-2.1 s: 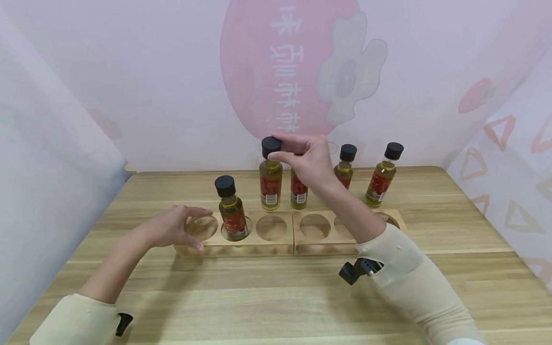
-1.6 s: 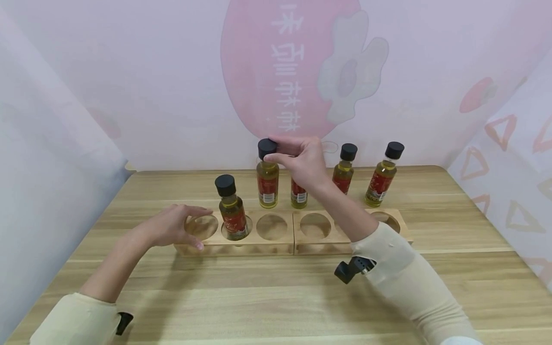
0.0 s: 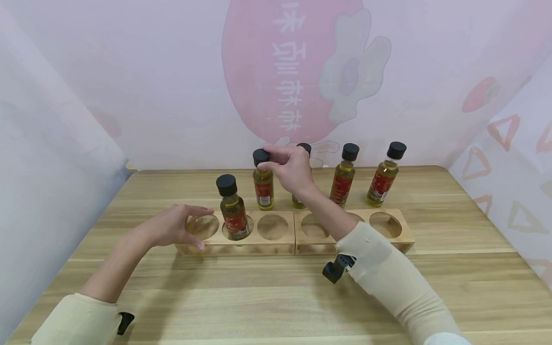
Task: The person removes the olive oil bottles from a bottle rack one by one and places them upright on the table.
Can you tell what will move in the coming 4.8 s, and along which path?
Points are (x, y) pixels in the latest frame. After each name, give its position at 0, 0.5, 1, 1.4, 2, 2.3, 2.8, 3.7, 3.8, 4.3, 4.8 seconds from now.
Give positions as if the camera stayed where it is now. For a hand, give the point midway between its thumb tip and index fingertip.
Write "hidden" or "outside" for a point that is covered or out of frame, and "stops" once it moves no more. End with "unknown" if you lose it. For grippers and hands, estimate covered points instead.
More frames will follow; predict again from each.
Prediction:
olive oil bottle with black cap and red label: (263, 183) (263, 183) (262, 183) (263, 183) (261, 164) stops

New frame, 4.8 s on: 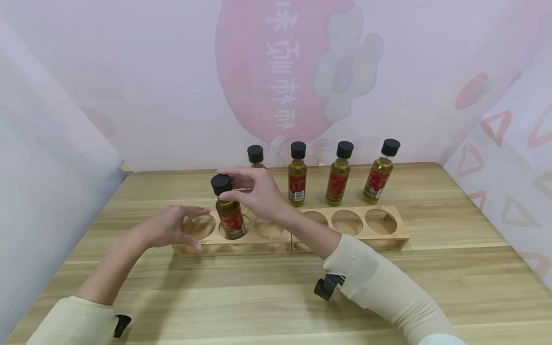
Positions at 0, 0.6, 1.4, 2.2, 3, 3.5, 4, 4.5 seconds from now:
olive oil bottle with black cap and red label: (229, 208) (228, 208) (228, 208) (229, 207) (228, 192) (228, 185) (229, 182) (228, 180)
right hand: (210, 184) (210, 184) (210, 183) (209, 182) (212, 162) (211, 153) (211, 149) (211, 149)

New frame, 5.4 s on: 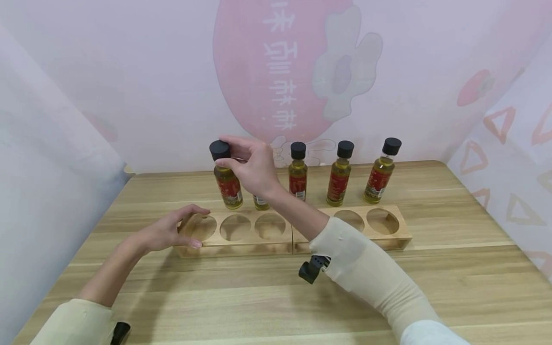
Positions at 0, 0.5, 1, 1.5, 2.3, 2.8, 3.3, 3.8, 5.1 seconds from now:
right hand: (208, 150) (206, 154) (204, 156) (201, 160) (198, 163) (197, 162) (199, 160) (201, 159) (240, 175)

